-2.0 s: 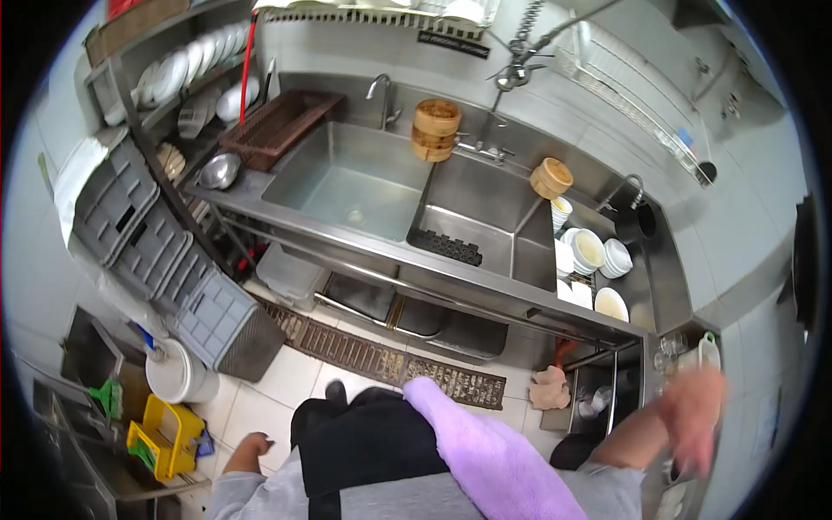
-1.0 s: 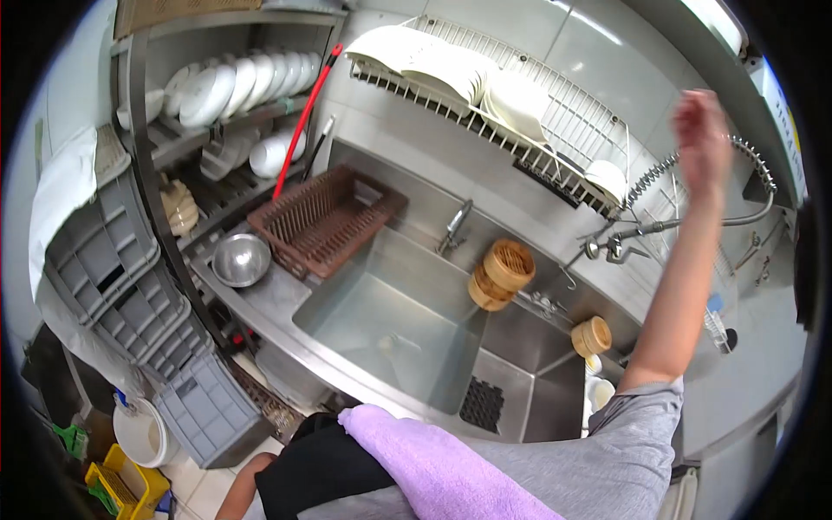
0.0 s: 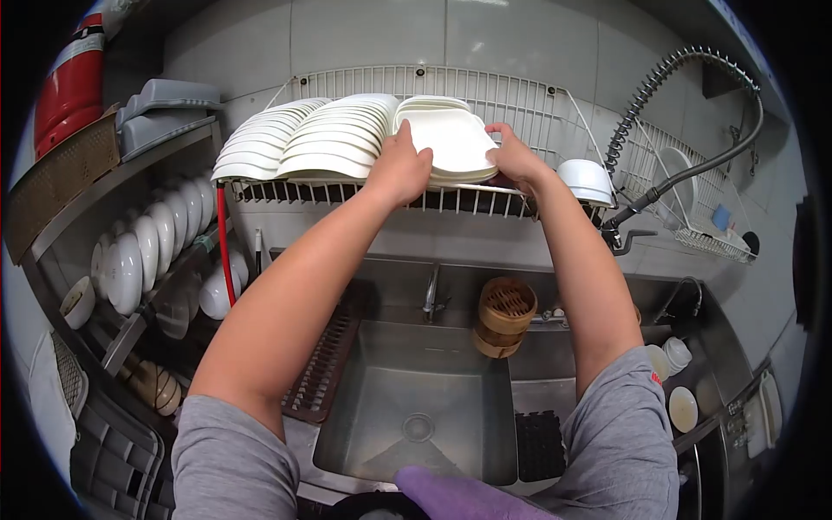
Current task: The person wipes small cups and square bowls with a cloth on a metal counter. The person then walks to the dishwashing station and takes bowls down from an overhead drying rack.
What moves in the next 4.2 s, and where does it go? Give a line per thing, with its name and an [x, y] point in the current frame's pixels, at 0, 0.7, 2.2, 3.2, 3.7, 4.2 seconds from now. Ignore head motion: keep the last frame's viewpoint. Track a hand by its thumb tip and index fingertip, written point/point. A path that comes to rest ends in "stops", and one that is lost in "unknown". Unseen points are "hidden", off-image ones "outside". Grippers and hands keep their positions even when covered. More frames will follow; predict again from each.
stack of white square plates: [449, 144] [400, 256] [375, 466] [386, 472] [378, 472] [378, 470]
white square plate: hidden [444, 172] [479, 252] [375, 476] [366, 475] [363, 471]
left hand: [427, 149]/[399, 120] [330, 232]/[373, 231] [323, 474]/[345, 464] [325, 453]/[370, 454] [327, 456]/[364, 451] [322, 454]/[359, 447]
right hand: [488, 159]/[486, 132] [460, 257]/[448, 217] [532, 263]/[540, 236] [405, 478]/[410, 457] [484, 94]/[499, 94] [472, 175]/[479, 178]

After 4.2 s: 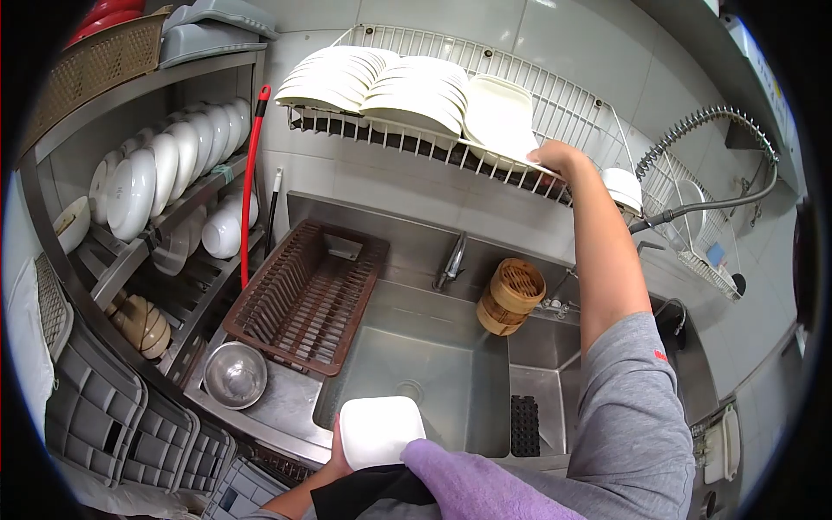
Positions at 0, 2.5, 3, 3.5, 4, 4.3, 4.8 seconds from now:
white square bowl: [502, 138] [511, 133] [507, 133] [509, 137] [542, 108] [568, 129] [385, 417]
right hand: [534, 159]/[535, 163] [539, 144]/[537, 150] [530, 146]/[525, 150] [532, 144]/[528, 147] [563, 134]/[555, 137] [584, 171]/[572, 159] [418, 418]/[419, 391]

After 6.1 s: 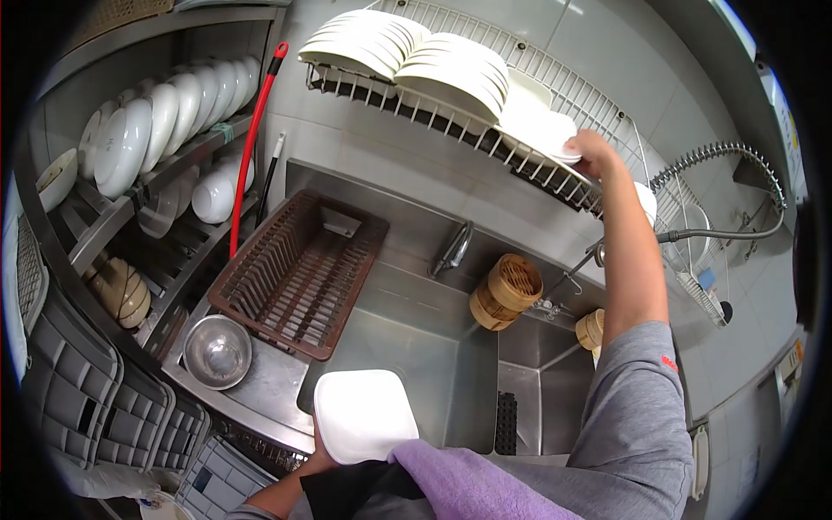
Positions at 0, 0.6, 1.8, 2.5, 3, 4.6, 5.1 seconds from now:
white square bowl: [543, 135] [456, 319] [366, 421] [366, 423] [376, 417] hidden hidden
white square bowl: hidden hidden [524, 113] [519, 126] [600, 124] hidden [376, 420]
white square bowl: hidden hidden hidden [527, 104] hidden [528, 126] [553, 238]
right hand: [561, 141]/[560, 138] [483, 320]/[478, 298] [549, 135]/[540, 117] [539, 136]/[533, 147] [607, 178]/[609, 170] [533, 136]/[536, 140] [573, 309]/[571, 293]

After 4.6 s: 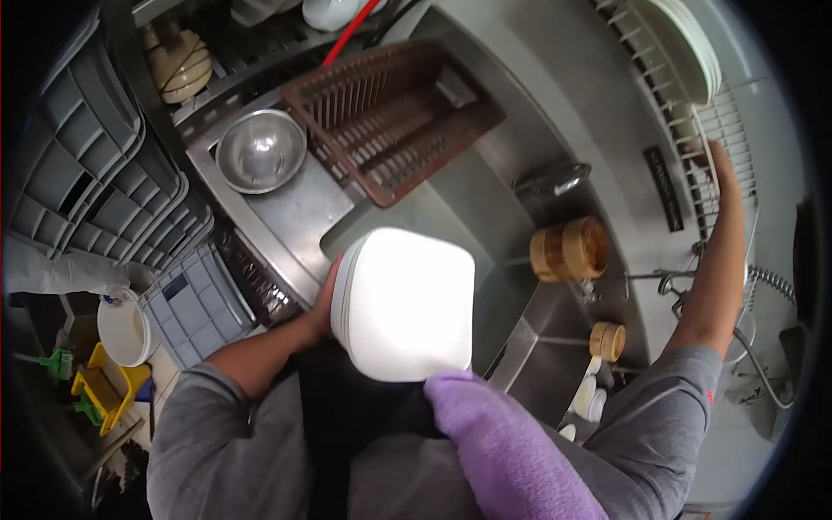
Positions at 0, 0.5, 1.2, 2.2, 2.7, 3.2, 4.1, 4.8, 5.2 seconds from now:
stack of white square plates: hidden [400, 303] hidden [415, 346] [424, 379] [407, 474] [477, 503] [555, 456] [552, 470]
white square bowl: [689, 130] [712, 241] hidden [404, 338] [414, 367] [403, 465] [474, 494] [549, 448] [541, 462]
right hand: [691, 142]/[690, 146] [689, 317]/[699, 302] [514, 301]/[480, 275] [487, 343]/[452, 328] [501, 402]/[471, 374] [459, 517]/[444, 482] outside/[486, 503] [598, 487]/[600, 481] [697, 438]/[703, 435]

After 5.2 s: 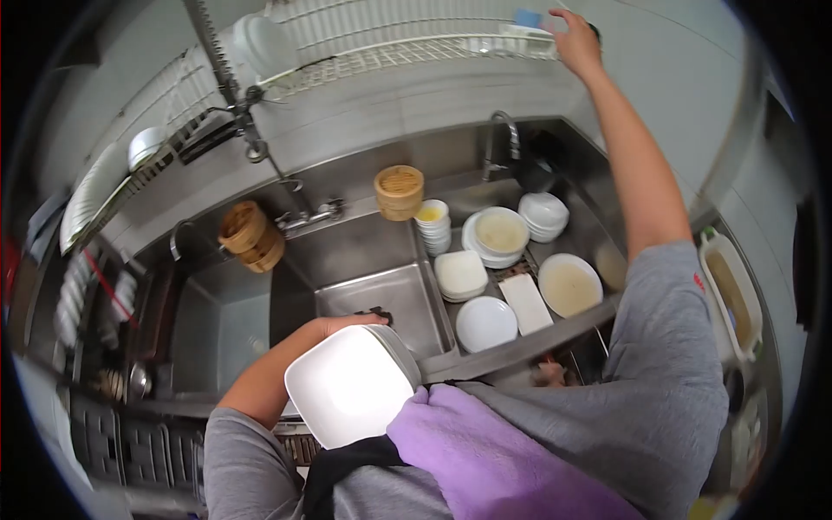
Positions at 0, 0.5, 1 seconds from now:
stack of white square plates: [352, 385] [363, 398] [370, 397]
white square bowl: [348, 386] [359, 401] [367, 400]
small white square dish: [536, 44] [536, 44] [513, 34]
left hand: [388, 323]/[391, 346] [370, 325]/[381, 346] [374, 323]/[386, 345]
right hand: [554, 30]/[554, 15] [526, 38]/[514, 15] [505, 42]/[499, 28]

